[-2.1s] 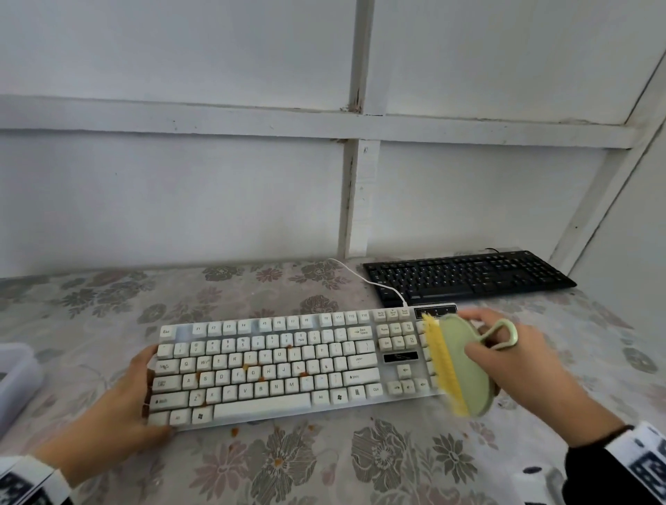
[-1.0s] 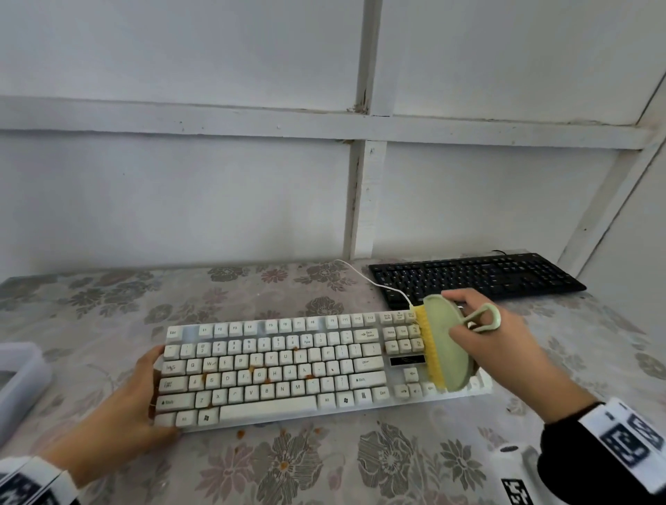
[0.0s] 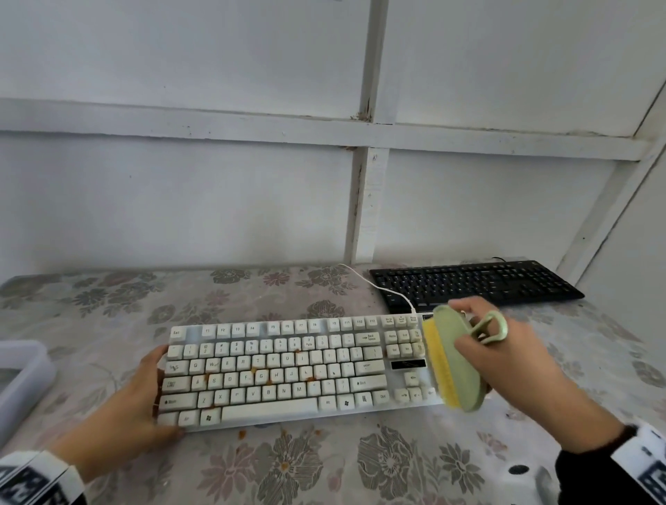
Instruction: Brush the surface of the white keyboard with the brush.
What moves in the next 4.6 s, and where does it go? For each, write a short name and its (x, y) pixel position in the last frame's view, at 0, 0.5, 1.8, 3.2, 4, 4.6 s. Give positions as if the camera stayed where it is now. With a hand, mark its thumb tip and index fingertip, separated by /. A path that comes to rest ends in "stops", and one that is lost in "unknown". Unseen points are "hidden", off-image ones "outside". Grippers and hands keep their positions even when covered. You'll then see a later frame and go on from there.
green brush with yellow bristles: (455, 357) (434, 366) (445, 385) (425, 346) (407, 380) (415, 399)
left hand: (191, 425)/(179, 346) (191, 429)/(183, 348) (201, 440)/(182, 345) (193, 433)/(181, 343) (196, 435)/(182, 344) (200, 435)/(186, 345)
right hand: (459, 338)/(440, 313) (443, 350)/(426, 329) (449, 364)/(426, 339) (436, 330)/(421, 301) (414, 360)/(392, 333) (416, 371)/(398, 355)

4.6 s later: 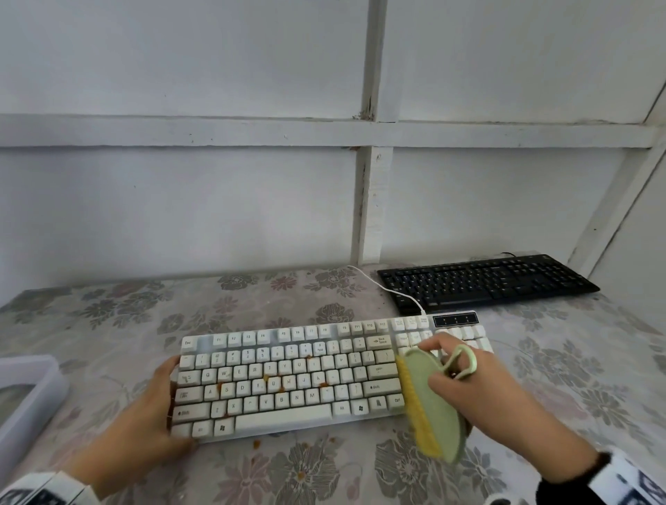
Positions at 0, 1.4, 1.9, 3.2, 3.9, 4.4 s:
green brush with yellow bristles: (432, 404) (427, 402) (408, 404) (392, 382) (394, 405) (393, 404)
left hand: (214, 448)/(197, 357) (210, 445)/(197, 356) (204, 444)/(197, 356) (207, 442)/(198, 355) (209, 444)/(200, 353) (203, 438)/(196, 356)
right hand: (431, 375)/(412, 359) (432, 361)/(410, 345) (412, 376)/(396, 360) (397, 361)/(384, 341) (397, 381)/(383, 364) (397, 378)/(382, 361)

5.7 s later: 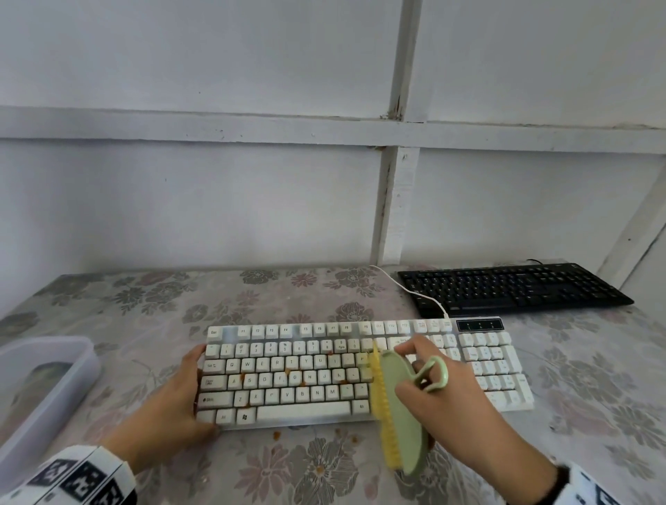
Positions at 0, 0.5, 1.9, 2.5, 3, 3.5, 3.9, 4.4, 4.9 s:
green brush with yellow bristles: (400, 409) (396, 402) (386, 398) (382, 370) (367, 414) (362, 400) (352, 367) (337, 347) (341, 361)
right hand: (401, 380)/(389, 364) (401, 379)/(388, 360) (390, 364)/(374, 344) (389, 341)/(374, 320) (369, 378)/(355, 363) (363, 380)/(347, 358) (358, 348)/(347, 322) (343, 329)/(336, 302) (350, 337)/(341, 313)

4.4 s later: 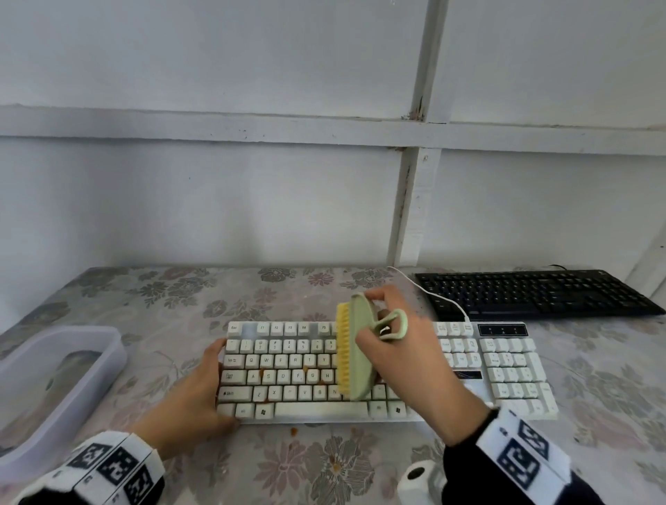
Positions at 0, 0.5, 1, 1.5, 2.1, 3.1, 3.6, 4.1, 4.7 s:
green brush with yellow bristles: (357, 347) (361, 361) (360, 392) (362, 416) (340, 407) (339, 347) (338, 373) (324, 414) (321, 394)
right hand: (364, 329)/(357, 302) (370, 337)/(362, 313) (364, 358)/(353, 338) (363, 376)/(353, 357) (340, 372)/(332, 354) (346, 323)/(338, 304) (347, 340)/(337, 321) (324, 376)/(313, 360) (325, 356)/(315, 341)

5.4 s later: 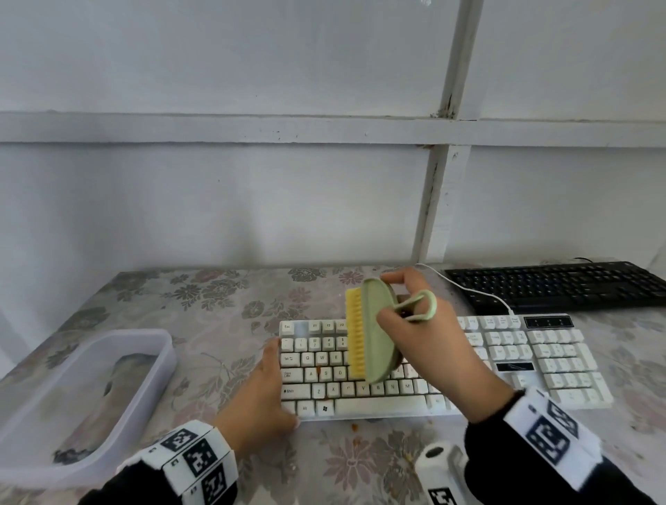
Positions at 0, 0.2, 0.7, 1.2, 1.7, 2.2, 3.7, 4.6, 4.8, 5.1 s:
green brush with yellow bristles: (373, 330) (364, 368) (366, 337) (370, 345) (351, 336) (353, 389) (339, 347) (329, 400) (333, 358) (327, 395)
left hand: (301, 414)/(297, 335) (301, 411)/(296, 332) (302, 410)/(295, 333) (301, 410)/(293, 330) (302, 410)/(293, 330) (303, 413)/(292, 328) (303, 409)/(291, 328) (313, 405)/(293, 330) (304, 411)/(290, 328) (314, 405)/(292, 329)
right hand: (384, 310)/(373, 288) (371, 346)/(363, 328) (378, 316)/(369, 292) (381, 326)/(371, 300) (364, 314)/(353, 289) (358, 351)/(346, 331) (349, 321)/(335, 296) (330, 370)/(322, 350) (341, 326)/(333, 305) (327, 367)/(320, 349)

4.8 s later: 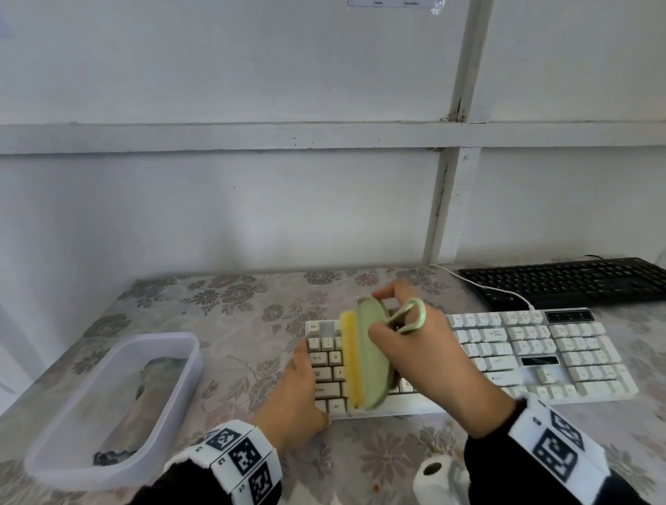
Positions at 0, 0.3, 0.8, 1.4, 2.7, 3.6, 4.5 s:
green brush with yellow bristles: (368, 353) (364, 390) (349, 365) (347, 368) (379, 310) (360, 315) (347, 324)
right hand: (375, 322)/(365, 302) (361, 363)/(354, 346) (349, 338)/(342, 320) (349, 340)/(339, 321) (380, 308)/(389, 313) (365, 308)/(363, 313) (349, 313)/(347, 319)

